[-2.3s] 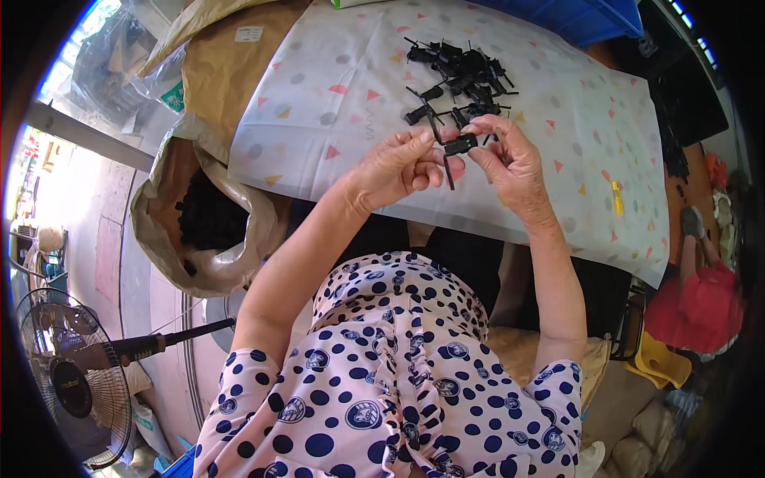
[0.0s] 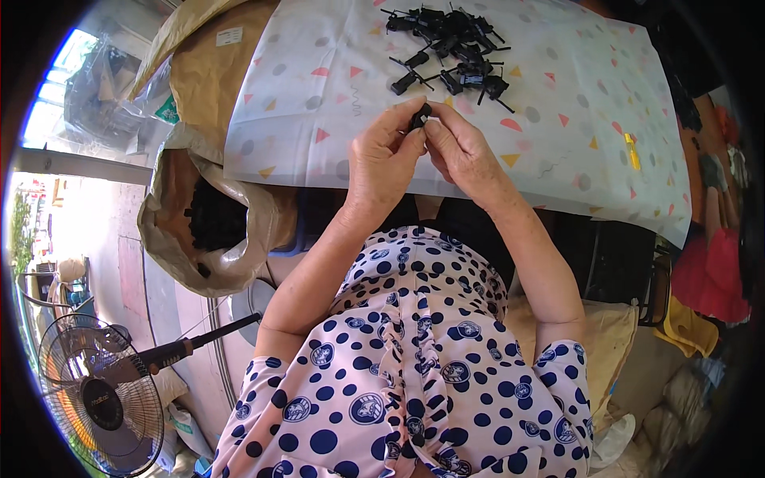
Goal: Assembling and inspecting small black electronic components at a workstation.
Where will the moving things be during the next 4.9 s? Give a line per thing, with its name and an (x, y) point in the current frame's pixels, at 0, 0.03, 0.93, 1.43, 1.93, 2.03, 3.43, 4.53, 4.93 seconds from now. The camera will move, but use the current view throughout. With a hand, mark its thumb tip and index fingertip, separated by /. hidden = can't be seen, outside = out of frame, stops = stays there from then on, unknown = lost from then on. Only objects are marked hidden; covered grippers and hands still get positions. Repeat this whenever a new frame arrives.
black plastic part: (418, 117) (419, 117) (399, 118) (420, 130) (388, 131) (380, 139) hidden hidden hidden
black plastic part: (404, 82) (404, 82) (404, 82) (404, 82) (404, 82) (404, 82) (407, 81) (382, 116) (384, 115)
thin metal blade tool: hidden hidden (439, 97) (443, 112) (397, 131) (389, 138) (434, 83) (394, 121) (390, 118)
left hand: (421, 132)/(421, 104) (420, 132)/(420, 103) (391, 123)/(397, 99) (429, 147)/(430, 113) (396, 146)/(395, 124) (388, 153)/(386, 133) (396, 127)/(374, 91) (386, 131)/(387, 103) (390, 130)/(390, 102)
right hand: (428, 121)/(412, 111) (428, 120)/(412, 110) (421, 107)/(418, 106) (425, 125)/(428, 132) (401, 136)/(400, 149) (392, 143)/(390, 156) (429, 87)/(437, 89) (402, 113)/(389, 114) (396, 119)/(386, 117)

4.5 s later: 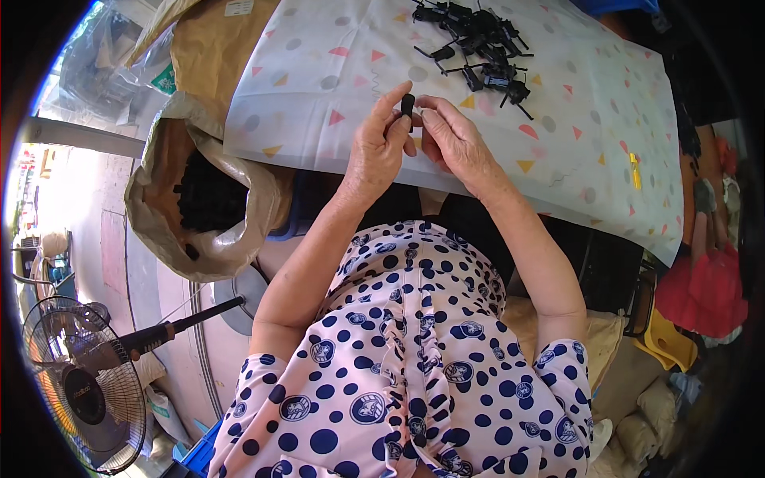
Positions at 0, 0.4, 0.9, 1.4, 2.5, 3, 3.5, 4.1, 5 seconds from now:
black plastic part: (408, 106) (411, 106) (415, 110) (414, 104) (381, 114) (201, 175) hidden hidden hidden
black plastic part: (442, 54) (442, 54) (442, 54) (442, 54) (442, 54) (444, 57) (411, 64) (400, 118) (386, 127)
thin metal blade tool: (417, 112) (414, 109) (418, 108) (461, 100) (392, 115) (410, 97) (427, 81) (420, 132) (393, 122)
left hand: (407, 122)/(411, 93) (411, 121)/(415, 93) (414, 119)/(416, 92) (402, 101)/(410, 83) (389, 129)/(387, 107) (207, 173)/(200, 160) (304, 124)/(294, 98) (405, 128)/(401, 109) (386, 136)/(391, 112)
right hand: (428, 106)/(411, 105) (421, 111)/(408, 108) (423, 109)/(408, 109) (441, 109)/(436, 109) (396, 119)/(392, 125) (433, 67)/(448, 65) (418, 90)/(426, 90) (428, 143)/(425, 133) (395, 124)/(384, 121)

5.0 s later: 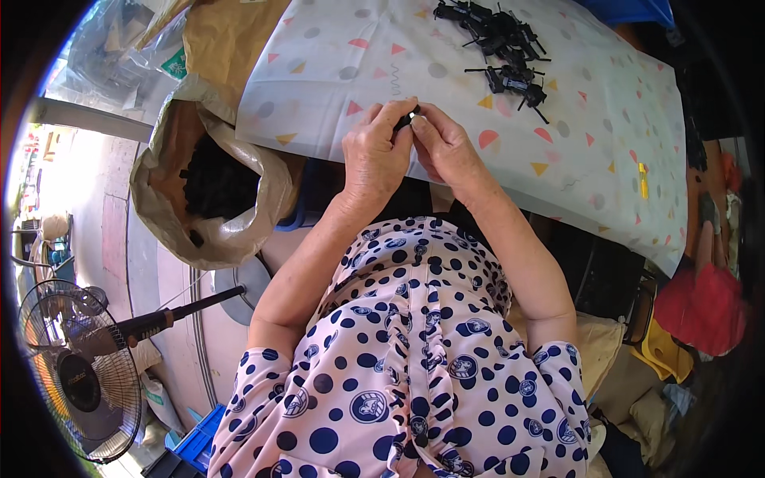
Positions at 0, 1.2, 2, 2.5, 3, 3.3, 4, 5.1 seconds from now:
black plastic part: (405, 119) (433, 126) (367, 113) hidden hidden hidden hidden hidden
thin metal blade tool: (412, 116) (452, 112) hidden hidden hidden hidden hidden (281, 182)
left hand: (405, 129)/(411, 106) (436, 144)/(440, 114) (375, 122)/(368, 102) (236, 208)/(233, 177) (253, 206)/(262, 170) (241, 156)/(234, 128) (271, 217)/(275, 186) (215, 124)/(225, 108)
right hand: (415, 117)/(403, 114) (437, 123)/(437, 132) (383, 115)/(378, 122) (337, 193)/(312, 164) (262, 217)/(264, 217) (256, 221)/(260, 218) (258, 232)/(262, 231) (264, 189)/(281, 176)

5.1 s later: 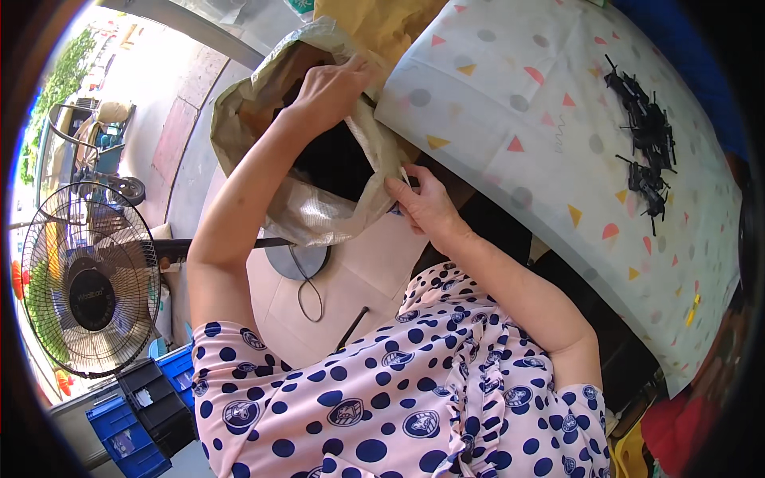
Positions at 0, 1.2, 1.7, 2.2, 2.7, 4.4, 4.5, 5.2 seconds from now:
black plastic part: (641, 186) (641, 186) (641, 186) (641, 186) (641, 186) (562, 245) (562, 244) (563, 233)
thin metal blade tool: (404, 178) (410, 167) (358, 149) (301, 133) hidden hidden hidden (556, 221)
open woven sack: (311, 137) (308, 136) (295, 130) (304, 126) stops
left hand: (349, 83)/(366, 70) (261, 210)/(262, 206) (234, 198)/(232, 194) (233, 191)/(231, 189) (561, 167)/(570, 159) (550, 255)/(569, 219) (550, 254)/(568, 218) (545, 232)/(561, 212)
right hand: (387, 180)/(403, 169) (397, 177)/(408, 182) (307, 126)/(302, 113) (312, 161)/(318, 154) (532, 219)/(519, 221) (575, 231)/(556, 234) (579, 232)/(558, 233) (555, 228)/(545, 227)

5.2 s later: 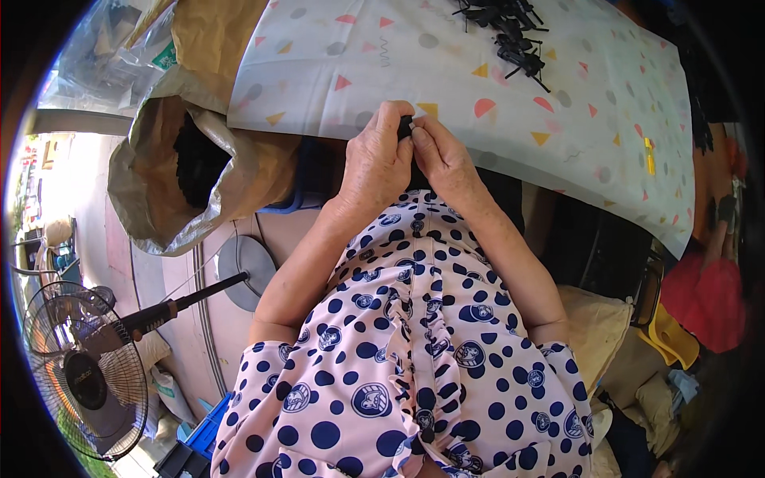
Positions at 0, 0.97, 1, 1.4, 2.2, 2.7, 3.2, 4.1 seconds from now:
black plastic part: (405, 125) (417, 132) (419, 129) (433, 118) (423, 135) (450, 90) hidden hidden
black plastic part: hidden hidden hidden hidden (504, 47) (471, 46) (452, 75) (437, 73)
thin metal blade tool: (412, 124) (445, 115) (443, 112) (427, 120) hidden hidden (465, 74) (442, 75)
left hand: (405, 140)/(407, 112) (419, 145)/(432, 112) (418, 142)/(431, 109) (418, 130)/(428, 97) (424, 114)/(433, 109) (480, 85)/(462, 56) (461, 92)/(455, 61) (436, 91)/(433, 59)
right hand: (412, 131)/(407, 137) (428, 124)/(412, 115) (430, 120)/(414, 112) (435, 121)/(409, 118) (502, 60)/(518, 60) (475, 46)/(478, 56) (477, 70)/(456, 74) (447, 76)/(433, 78)

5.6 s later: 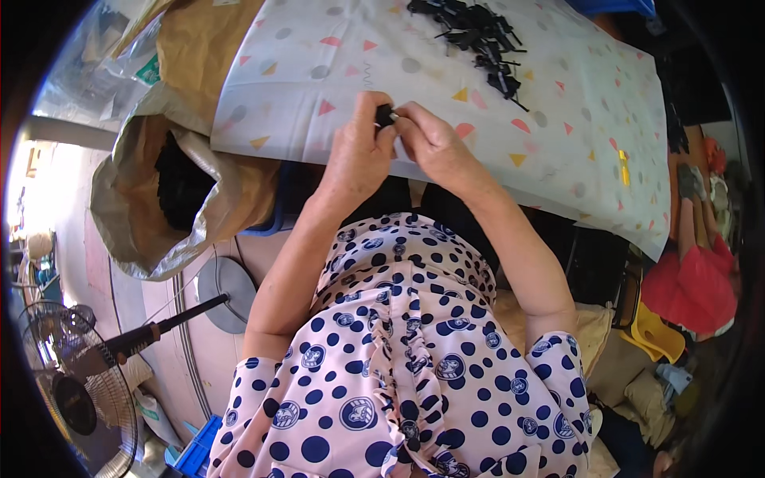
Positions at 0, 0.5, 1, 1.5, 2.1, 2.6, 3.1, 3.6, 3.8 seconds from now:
black plastic part: hidden hidden (481, 60) (426, 77) (436, 108) (436, 111) (423, 112) (402, 91) (408, 98)
thin metal blade tool: (394, 117) (447, 70) (482, 43) (452, 66) (464, 98) (446, 114) (430, 109) (452, 100) (473, 99)
left hand: (389, 129)/(385, 106) (170, 144)/(160, 128) (180, 146)/(177, 130) (421, 83)/(415, 71) (442, 126)/(440, 94) (439, 128)/(442, 100) (424, 125)/(430, 95) (402, 99)/(398, 68) (401, 99)/(407, 72)
right hand: (397, 122)/(392, 127) (487, 65)/(489, 69) (490, 55)/(494, 57) (429, 72)/(428, 76) (452, 102)/(437, 92) (460, 110)/(437, 104) (436, 107)/(421, 98) (443, 103)/(431, 98) (451, 104)/(440, 102)

